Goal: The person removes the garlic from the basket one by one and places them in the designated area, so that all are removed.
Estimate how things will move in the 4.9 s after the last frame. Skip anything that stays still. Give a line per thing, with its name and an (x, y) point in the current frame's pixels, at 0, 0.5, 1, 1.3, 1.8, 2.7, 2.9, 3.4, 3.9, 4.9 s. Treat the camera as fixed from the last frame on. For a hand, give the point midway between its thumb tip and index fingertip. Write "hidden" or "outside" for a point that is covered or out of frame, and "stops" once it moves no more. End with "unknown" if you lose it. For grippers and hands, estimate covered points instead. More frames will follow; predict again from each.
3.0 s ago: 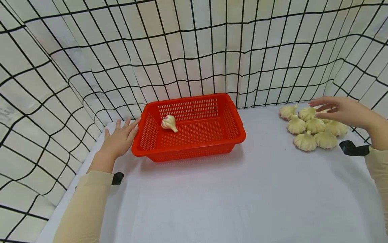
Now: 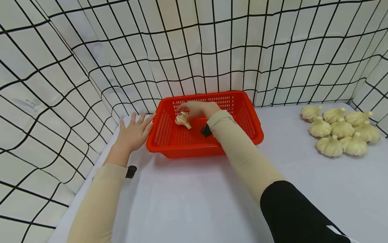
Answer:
white garlic bulb: (182, 119) (186, 120) (190, 121) (192, 122) (194, 120) (197, 113) (200, 111) (211, 106) (221, 105) (259, 109)

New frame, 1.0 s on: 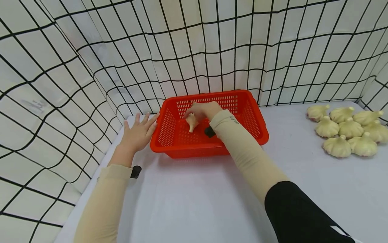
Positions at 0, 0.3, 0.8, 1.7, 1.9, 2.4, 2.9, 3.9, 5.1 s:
white garlic bulb: (194, 121) (196, 122) (197, 120) (200, 113) (204, 111) (215, 105) (225, 105) (264, 109) (323, 123)

